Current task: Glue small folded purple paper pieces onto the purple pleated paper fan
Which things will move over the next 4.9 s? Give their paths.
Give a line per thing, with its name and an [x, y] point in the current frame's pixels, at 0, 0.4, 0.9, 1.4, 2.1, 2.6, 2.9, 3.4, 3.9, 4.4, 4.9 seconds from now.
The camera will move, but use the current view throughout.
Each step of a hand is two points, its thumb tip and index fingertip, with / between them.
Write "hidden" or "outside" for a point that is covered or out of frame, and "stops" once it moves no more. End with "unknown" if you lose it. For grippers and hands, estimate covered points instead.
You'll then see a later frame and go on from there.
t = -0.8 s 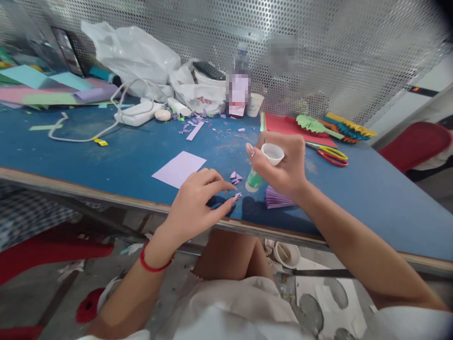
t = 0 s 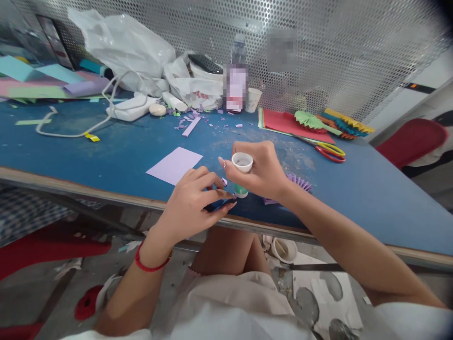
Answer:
green and white glue stick: [242, 175] [238, 177] [239, 175] [236, 178] [244, 171] [264, 174] [264, 176] [264, 179] [265, 170] [260, 171] [233, 169]
small folded purple paper piece: [234, 196] hidden hidden hidden [235, 197] [232, 184] [233, 184] [233, 186] [224, 184] stops
right hand: [221, 161]/[247, 169] [216, 165]/[243, 173] [218, 163]/[244, 171] [215, 164]/[243, 171] [225, 155]/[251, 167] [253, 157]/[265, 172] [253, 163]/[266, 175] [252, 169]/[264, 178] [252, 157]/[268, 169] [245, 160]/[260, 172] [212, 155]/[236, 167]

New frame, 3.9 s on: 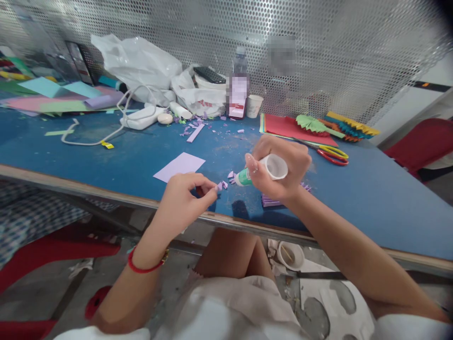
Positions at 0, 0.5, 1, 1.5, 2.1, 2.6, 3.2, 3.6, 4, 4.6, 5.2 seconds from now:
green and white glue stick: [258, 173] [254, 174] [230, 173] [224, 179] [222, 178] [221, 177] [241, 166] [245, 163] [249, 161] [243, 164] [234, 171]
small folded purple paper piece: [222, 186] [224, 186] [224, 186] [224, 186] [224, 186] [224, 186] [224, 186] [229, 187] [232, 184] [231, 190] [227, 191]
left hand: [219, 188]/[216, 198] [217, 200]/[215, 202] [216, 203]/[213, 203] [217, 203]/[215, 202] [217, 203]/[214, 204] [217, 201]/[214, 204] [221, 185]/[221, 185] [227, 187]/[226, 187] [231, 186]/[227, 190] [226, 191]/[229, 191] [225, 194]/[224, 195]
right hand: [245, 161]/[261, 173] [239, 164]/[254, 175] [210, 160]/[233, 171] [202, 170]/[227, 175] [200, 170]/[225, 173] [199, 169]/[225, 173] [221, 149]/[246, 160] [225, 146]/[250, 159] [229, 141]/[251, 155] [223, 148]/[245, 159] [214, 161]/[236, 167]

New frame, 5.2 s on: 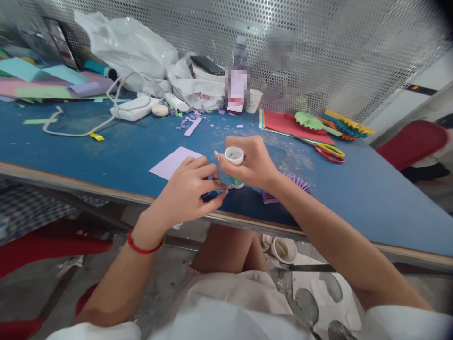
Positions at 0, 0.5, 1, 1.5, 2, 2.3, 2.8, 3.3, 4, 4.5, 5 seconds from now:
green and white glue stick: [236, 167] [234, 166] [231, 167] [244, 160] [252, 155] [253, 155] [271, 142] [262, 149] [250, 156] [244, 164] [239, 168]
small folded purple paper piece: [230, 187] [229, 187] [227, 183] [224, 179] [232, 172] [233, 172] [233, 176] [234, 180] [234, 186] [236, 187] hidden
left hand: [225, 190]/[224, 191] [226, 191]/[224, 192] [225, 190]/[222, 191] [223, 177]/[220, 182] [233, 173]/[230, 180] [233, 171]/[229, 182] [226, 182]/[219, 185] [227, 180]/[225, 183] [227, 184]/[228, 191] [225, 188]/[232, 189] [222, 187]/[234, 192]
right hand: [215, 156]/[238, 163] [214, 156]/[237, 162] [212, 156]/[235, 161] [226, 143]/[248, 154] [234, 135]/[249, 150] [234, 135]/[250, 150] [263, 111]/[265, 136] [247, 122]/[259, 142] [231, 136]/[249, 151] [225, 150]/[248, 158] [219, 155]/[240, 162]

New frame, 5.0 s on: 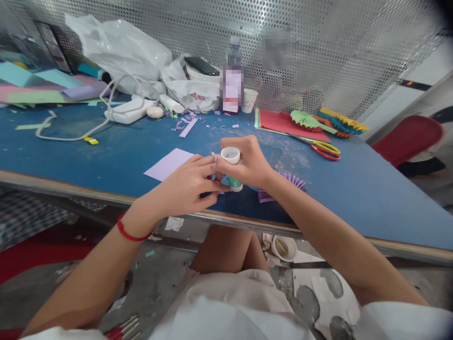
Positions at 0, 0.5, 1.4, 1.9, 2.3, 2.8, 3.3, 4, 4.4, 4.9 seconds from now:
green and white glue stick: [233, 168] [232, 166] [262, 141] [275, 143] [275, 160] [288, 154] [296, 156] [287, 166] [292, 168] [304, 175]
small folded purple paper piece: hidden hidden [235, 174] [239, 170] [255, 176] [261, 170] [262, 175] [266, 179] [270, 177] [279, 183]
left hand: [217, 187]/[230, 192] [217, 188]/[230, 192] [236, 183]/[222, 190] [244, 169]/[238, 170] [257, 173]/[247, 176] [260, 175]/[255, 174] [261, 178]/[258, 180] [257, 185]/[257, 186] [254, 184]/[253, 184] [255, 198]/[263, 198]
right hand: [213, 156]/[234, 162] [214, 155]/[235, 160] [252, 109]/[258, 135] [249, 155]/[257, 151] [256, 176]/[262, 168] [270, 167]/[272, 164] [270, 173]/[276, 165] [274, 175]/[276, 173] [280, 176]/[282, 175] [290, 178]/[293, 180]

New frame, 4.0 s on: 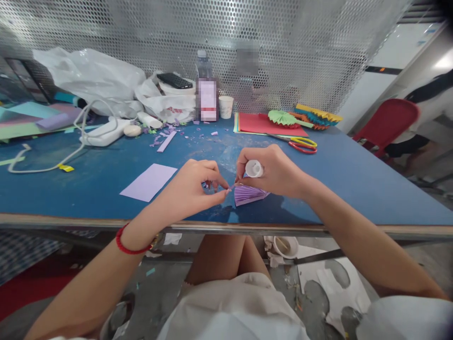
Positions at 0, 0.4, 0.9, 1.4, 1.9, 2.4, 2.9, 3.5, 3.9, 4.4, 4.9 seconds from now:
green and white glue stick: [253, 170] [258, 171] [271, 176] [278, 168] [273, 183] [263, 189] [264, 189] [264, 186] [264, 188] [262, 187] [267, 187]
purple pleated paper fan: [250, 194] [250, 194] [248, 184] [251, 185] [249, 188] stops
small folded purple paper piece: [236, 185] [240, 182] [250, 186] [255, 181] [248, 191] [240, 192] stops
left hand: [229, 192]/[230, 192] [227, 191]/[227, 191] [229, 204]/[237, 203] [238, 213]/[246, 211] [229, 221]/[241, 215] [228, 200]/[235, 195] [237, 202]/[240, 195] [235, 201]/[240, 197] stops
right hand: [243, 179]/[243, 178] [250, 179]/[250, 179] [260, 180]/[261, 182] [264, 175]/[268, 175] [257, 185]/[257, 187] [256, 189]/[254, 192] [256, 190]/[254, 192] [255, 187]/[252, 188] [254, 188]/[249, 191] [252, 187]/[251, 190] [259, 190]/[255, 191]

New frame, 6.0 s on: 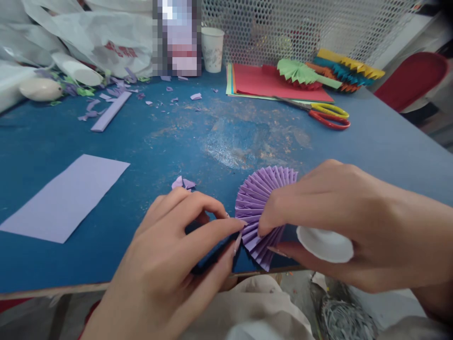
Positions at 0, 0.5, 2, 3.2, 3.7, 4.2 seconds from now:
green and white glue stick: [324, 243] [318, 243] [328, 250] [331, 217] [331, 207] [332, 204]
purple pleated paper fan: [263, 212] [264, 211] [265, 219] [267, 232] [270, 225] [267, 224]
small folded purple paper piece: hidden hidden [162, 235] [237, 235] [246, 226] [247, 237]
left hand: [224, 238]/[246, 228] [227, 236]/[243, 223] [144, 235]/[154, 232] [211, 269]/[235, 252] [227, 264]/[244, 237] [222, 249]/[237, 247]
right hand: [287, 236]/[276, 246] [287, 237]/[272, 249] [288, 250]/[273, 273] [263, 257]/[280, 224] [269, 220]/[282, 215] [280, 203]/[287, 215]

